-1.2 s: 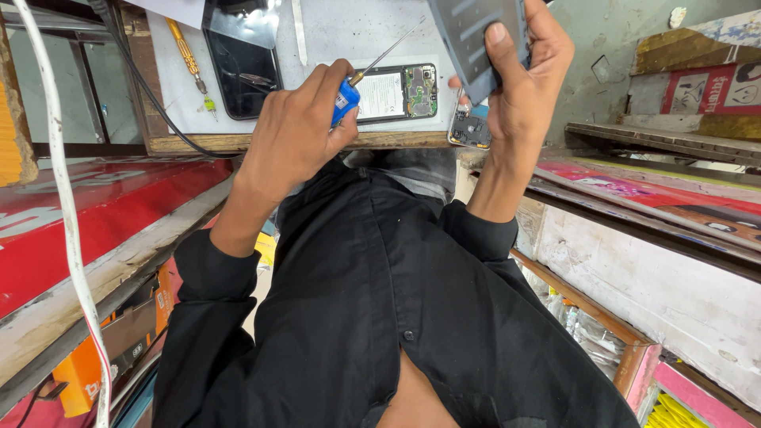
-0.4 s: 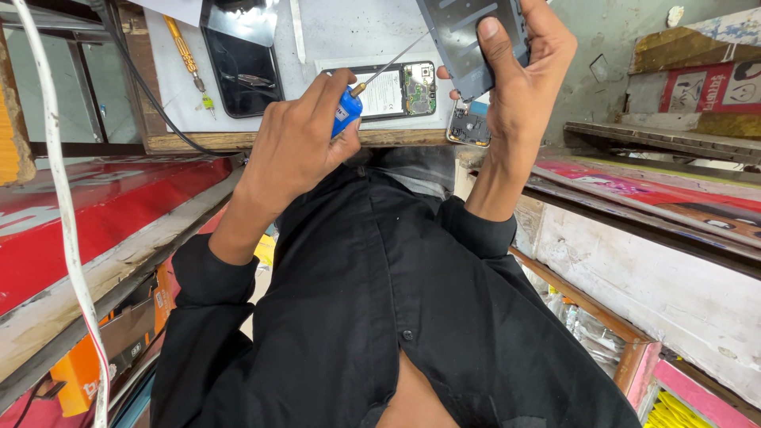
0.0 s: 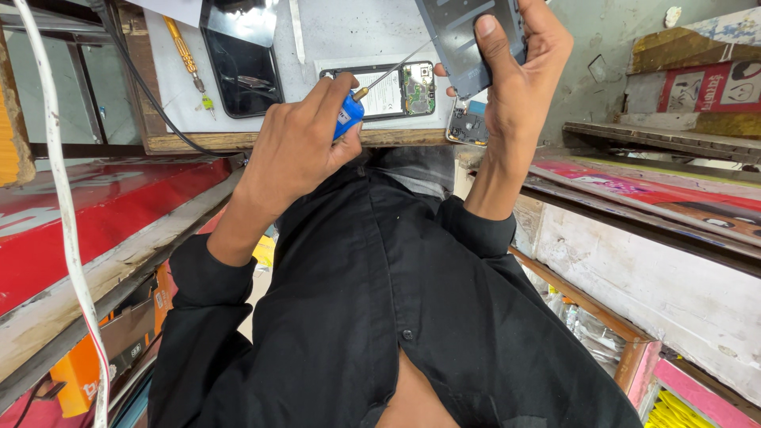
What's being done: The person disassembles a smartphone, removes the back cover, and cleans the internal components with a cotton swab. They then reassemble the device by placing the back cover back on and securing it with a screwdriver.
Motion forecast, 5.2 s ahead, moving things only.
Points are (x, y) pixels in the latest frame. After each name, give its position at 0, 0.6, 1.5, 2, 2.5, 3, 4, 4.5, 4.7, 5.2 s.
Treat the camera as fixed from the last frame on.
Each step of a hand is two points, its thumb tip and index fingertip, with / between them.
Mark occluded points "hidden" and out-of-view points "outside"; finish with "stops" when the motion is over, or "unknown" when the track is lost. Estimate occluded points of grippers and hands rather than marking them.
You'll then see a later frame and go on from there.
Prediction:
blue bottle with needle tip: (348, 114) (347, 117) (357, 132) (358, 136) (366, 143) (363, 141) (349, 138) (334, 125) (332, 127) (317, 136)
dark phone back cover: (472, 38) (469, 39) (471, 40) (474, 41) (480, 43) (479, 42) (481, 45) (419, 45) (404, 64) (393, 81)
left hand: (359, 124)/(349, 83) (355, 127)/(345, 83) (364, 142)/(356, 97) (366, 145)/(359, 100) (373, 151)/(369, 110) (371, 148)/(366, 106) (367, 148)/(360, 103) (352, 137)/(358, 96) (349, 138)/(356, 103) (328, 148)/(336, 112)
right hand: (479, 17)/outside (474, 19)/outside (477, 16)/outside (482, 16)/(478, 2) (491, 16)/(487, 2) (490, 17)/outside (492, 22)/outside (439, 79)/(429, 68) (439, 92)/(427, 85) (426, 109)/(420, 99)

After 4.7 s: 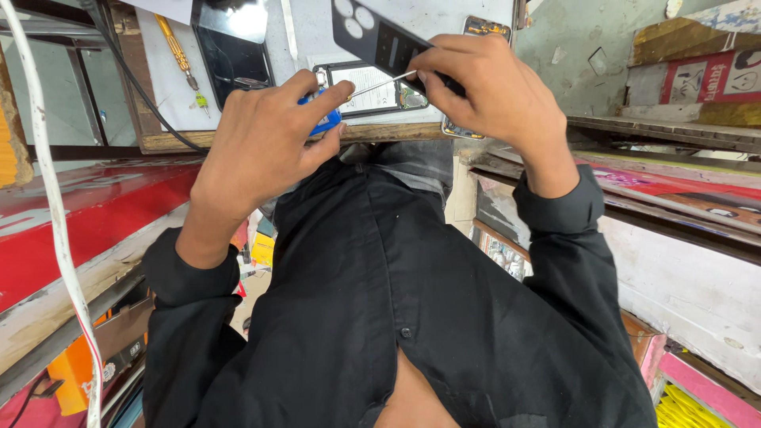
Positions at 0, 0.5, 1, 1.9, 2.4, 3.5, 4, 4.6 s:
blue bottle with needle tip: (321, 113) (306, 123) (244, 109) (336, 109) (339, 122) stops
dark phone back cover: (392, 48) (383, 66) (465, 17) (448, 15) (466, 24) stops
left hand: (339, 124)/(345, 88) (318, 136)/(325, 98) (272, 113)/(266, 79) (353, 118)/(342, 67) (349, 132)/(350, 87) stops
right hand: (429, 76)/(417, 69) (417, 94)/(410, 84) (480, 32)/(475, 25) outside (473, 8)/outside (462, 13)/outside (471, 6)/outside (469, 8)/outside

